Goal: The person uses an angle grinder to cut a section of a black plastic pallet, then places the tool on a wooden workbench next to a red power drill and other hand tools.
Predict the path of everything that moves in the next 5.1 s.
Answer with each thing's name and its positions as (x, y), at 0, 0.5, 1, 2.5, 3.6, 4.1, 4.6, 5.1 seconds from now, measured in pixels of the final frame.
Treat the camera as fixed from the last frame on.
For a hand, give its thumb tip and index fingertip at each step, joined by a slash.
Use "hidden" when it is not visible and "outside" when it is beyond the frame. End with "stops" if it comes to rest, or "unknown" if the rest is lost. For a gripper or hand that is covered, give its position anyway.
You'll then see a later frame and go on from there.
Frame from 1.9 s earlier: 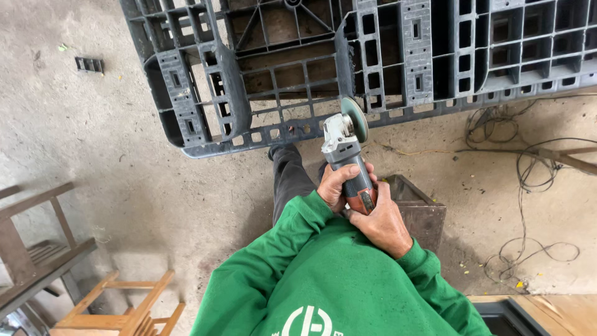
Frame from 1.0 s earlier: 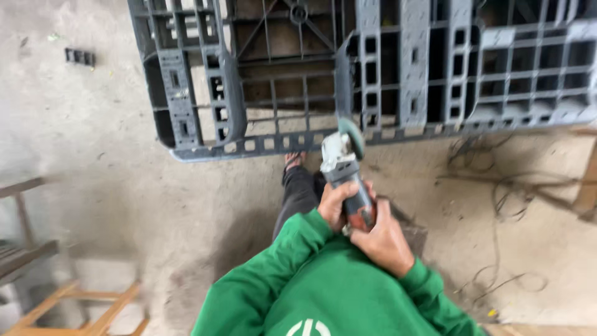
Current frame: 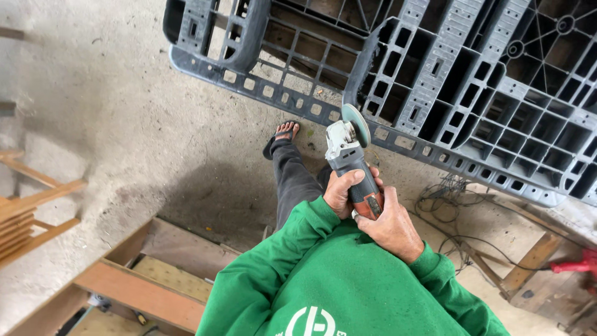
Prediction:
grey and orange angle grinder: (352, 163) (345, 165) (355, 167) (369, 150) (396, 92) (395, 108) (422, 72) (399, 102)
left hand: (358, 174)/(370, 170) (352, 173)/(361, 165) (360, 175)/(371, 167) (374, 163)/(379, 170) (396, 103)/(394, 119) (396, 115)/(397, 127) (421, 84)/(415, 101) (397, 113)/(393, 129)
right hand: (359, 218)/(381, 186) (357, 218)/(377, 188) (368, 219)/(388, 184) (340, 197)/(371, 189) (350, 129)/(382, 135) (344, 139)/(380, 147) (370, 113)/(397, 121) (352, 135)/(388, 140)

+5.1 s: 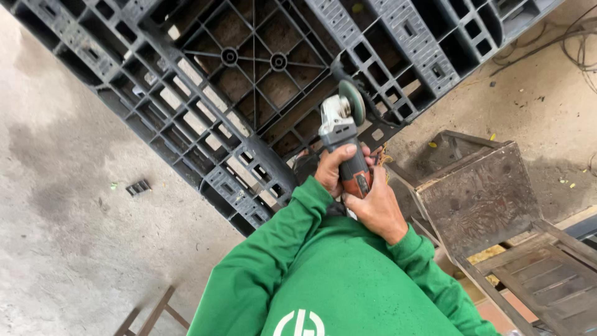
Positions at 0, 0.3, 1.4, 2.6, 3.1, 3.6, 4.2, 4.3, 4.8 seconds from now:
grey and orange angle grinder: (343, 140) (355, 158) (377, 182) (405, 195) (408, 195) (402, 182) (395, 185) (393, 187) (394, 181)
left hand: (350, 148)/(363, 149) (361, 164)/(372, 164) (386, 190)/(391, 180) (415, 203)/(419, 188) (421, 205)/(422, 190) (417, 192)/(423, 177) (408, 189)/(407, 174) (405, 192)/(395, 170) (403, 184)/(406, 163)
right hand: (347, 195)/(369, 162) (356, 210)/(379, 182) (396, 234)/(409, 191) (437, 238)/(440, 196) (442, 242)/(443, 196) (444, 226)/(442, 182) (440, 218)/(432, 179) (445, 212)/(432, 178) (453, 195)/(433, 160)

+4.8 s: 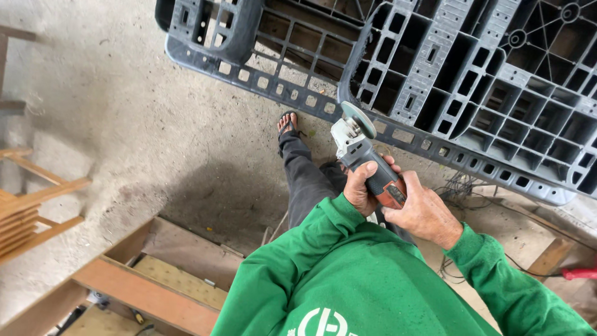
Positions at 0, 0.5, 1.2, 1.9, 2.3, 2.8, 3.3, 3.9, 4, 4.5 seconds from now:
grey and orange angle grinder: (364, 159) (372, 160) (358, 160) (384, 143) (403, 107) (422, 79) (416, 81) (396, 115) (393, 121) (377, 130)
left hand: (371, 165)/(386, 159) (380, 167)/(396, 161) (369, 166)/(379, 162) (397, 155)/(397, 161) (416, 119)/(413, 128) (434, 91)/(426, 104) (426, 93)/(418, 106) (407, 125)/(401, 135) (404, 131)/(399, 142) (389, 139)/(387, 148)
right hand: (386, 211)/(403, 179) (391, 215)/(409, 182) (372, 216)/(390, 181) (352, 198)/(382, 185) (357, 159)/(391, 152) (367, 126)/(403, 123) (359, 124)/(389, 130) (345, 154)/(376, 158) (342, 160)/(374, 164) (332, 173)/(363, 174)

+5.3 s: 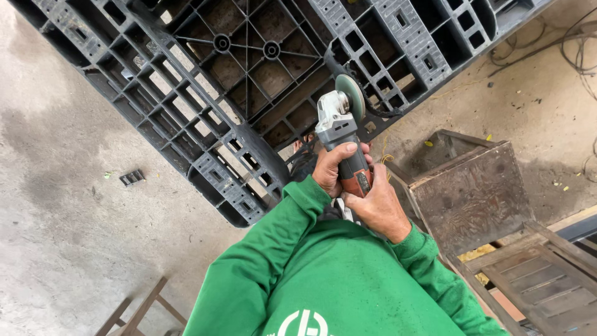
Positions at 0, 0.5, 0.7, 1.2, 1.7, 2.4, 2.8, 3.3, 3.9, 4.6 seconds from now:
grey and orange angle grinder: (342, 138) (352, 156) (359, 161) (392, 180) (402, 186) (341, 134) (342, 131) (350, 143) (359, 156) (359, 165)
left hand: (350, 146)/(363, 148) (360, 165)/(366, 155) (368, 171)/(376, 165) (406, 190)/(413, 180) (415, 195)/(426, 184) (348, 141)/(363, 141) (347, 136)/(363, 139) (355, 149)/(367, 149) (365, 164)/(377, 164) (366, 174)/(375, 168)
right hand: (345, 195)/(368, 160) (356, 211)/(378, 176) (366, 216)/(387, 179) (419, 230)/(427, 188) (435, 231)/(444, 188) (348, 189)/(371, 159) (344, 184)/(368, 159) (350, 194)/(373, 168) (358, 209)/(381, 180) (362, 216)/(383, 189)

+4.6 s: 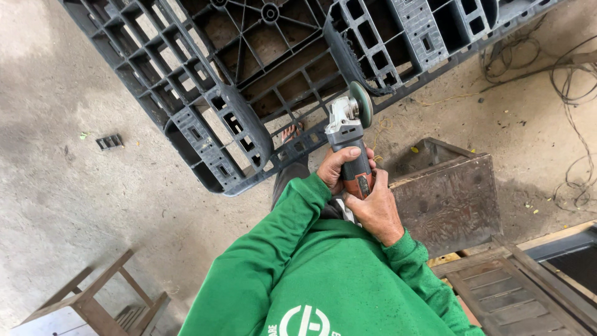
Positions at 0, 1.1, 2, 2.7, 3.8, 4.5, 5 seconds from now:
grey and orange angle grinder: (350, 142) (315, 107) (324, 122) (338, 138) (385, 174) (327, 126) (313, 100)
left hand: (355, 150)/(365, 148) (319, 115)/(336, 119) (328, 131)/(343, 135) (346, 144)/(357, 143) (394, 185)/(401, 175) (331, 133)/(346, 136) (317, 107)/(333, 113)
right hand: (345, 194)/(370, 170) (313, 166)/(338, 142) (317, 177)/(345, 154) (338, 190)/(363, 163) (398, 226)/(415, 193) (322, 179)/(348, 155) (309, 156)/(336, 134)

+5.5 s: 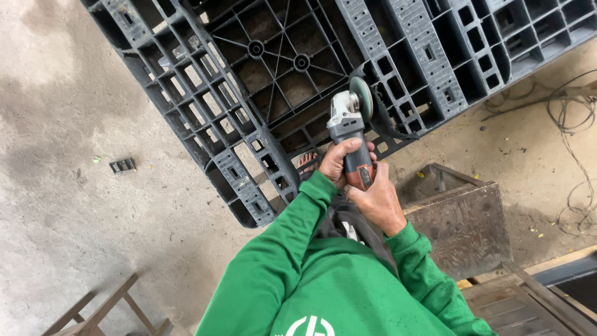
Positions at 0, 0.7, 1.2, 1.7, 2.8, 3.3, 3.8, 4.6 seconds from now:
grey and orange angle grinder: (352, 135) (351, 126) (350, 116) (349, 111) (357, 147) (393, 196) (423, 209) (429, 208)
left hand: (357, 141)/(369, 144) (360, 131)/(368, 134) (360, 125)/(367, 127) (357, 121)/(366, 125) (363, 152)/(375, 157) (403, 207)/(410, 201) (436, 219)/(437, 206) (444, 215)/(444, 199)
right hand: (348, 188)/(372, 163) (350, 178)/(372, 156) (350, 170)/(372, 150) (350, 167)/(373, 145) (353, 197)/(377, 173) (404, 247)/(419, 216) (457, 253)/(458, 215) (482, 240)/(473, 202)

